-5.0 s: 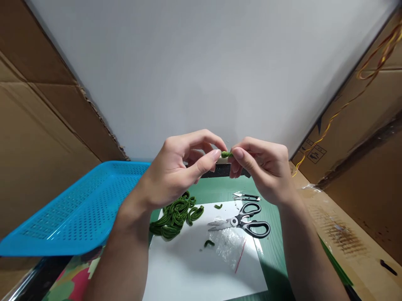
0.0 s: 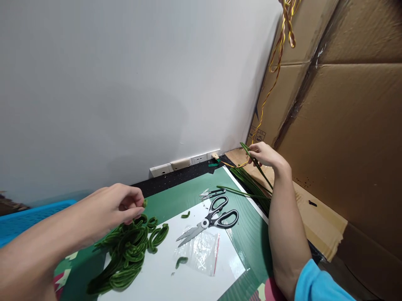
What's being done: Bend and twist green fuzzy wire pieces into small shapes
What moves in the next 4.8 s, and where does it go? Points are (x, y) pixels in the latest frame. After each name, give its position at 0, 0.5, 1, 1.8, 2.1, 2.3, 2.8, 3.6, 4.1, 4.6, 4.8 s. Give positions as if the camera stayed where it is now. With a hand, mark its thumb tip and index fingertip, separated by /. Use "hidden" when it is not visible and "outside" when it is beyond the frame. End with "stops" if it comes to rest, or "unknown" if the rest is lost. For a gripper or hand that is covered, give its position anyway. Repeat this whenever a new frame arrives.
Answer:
long green fuzzy wire: (259, 168) (259, 167) (272, 147) (244, 123) (221, 131) (210, 152) (199, 161) (190, 164) (175, 181) (160, 186) (154, 187)
left hand: (147, 207)/(134, 217) (143, 212)/(136, 217) (147, 207)/(149, 194) (199, 189)/(204, 163) (186, 175)/(195, 164) (169, 163)/(178, 163) (154, 157)/(164, 161) (137, 157)/(147, 161) (165, 166)/(169, 166) (163, 165)/(160, 177) (162, 164)/(162, 173)
right hand: (248, 154)/(247, 157) (250, 159)/(248, 156) (265, 128)/(259, 133) (245, 109)/(242, 103) (207, 131)/(206, 113) (199, 145)/(191, 126) (199, 156)/(189, 144) (225, 132)/(221, 129) (176, 156)/(164, 139) (172, 164)/(152, 145) (178, 169)/(148, 126)

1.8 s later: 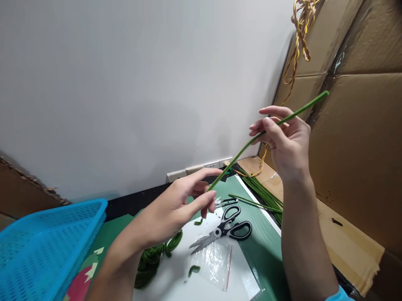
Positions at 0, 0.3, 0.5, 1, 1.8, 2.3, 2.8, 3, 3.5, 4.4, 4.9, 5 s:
long green fuzzy wire: (262, 134) (240, 141) (228, 160) (217, 168) (209, 170) (197, 186) (184, 190) (180, 190) (189, 191) (181, 180) (183, 188) (185, 192)
left hand: (218, 194)/(221, 169) (208, 181)/(215, 171) (194, 169)/(200, 169) (181, 163)/(187, 166) (170, 163)/(176, 167) (190, 171)/(192, 172) (188, 170)/(185, 181) (187, 170)/(186, 178) (193, 167)/(191, 190) (187, 156)/(182, 179) (193, 160)/(191, 181) (194, 160)/(195, 181)
right hand: (263, 121)/(260, 115) (225, 141)/(225, 124) (217, 153)/(211, 135) (216, 163)/(207, 151) (242, 141)/(237, 138) (198, 163)/(188, 147) (195, 170)/(178, 152) (199, 174)/(178, 136) (198, 166)/(182, 135) (200, 158)/(190, 151) (191, 166)/(190, 170) (193, 165)/(193, 169)

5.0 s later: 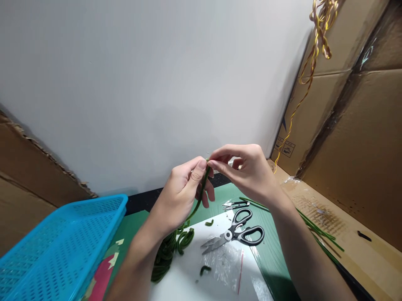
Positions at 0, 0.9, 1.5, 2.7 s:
long green fuzzy wire: (202, 191) (207, 184) (204, 183) (209, 167)
left hand: (210, 160)/(210, 180) (213, 164)/(218, 177) (211, 167)/(218, 178) (214, 172)/(213, 191)
right hand: (210, 164)/(209, 169) (211, 162)/(215, 162) (210, 166)/(213, 165) (207, 167)/(209, 162)

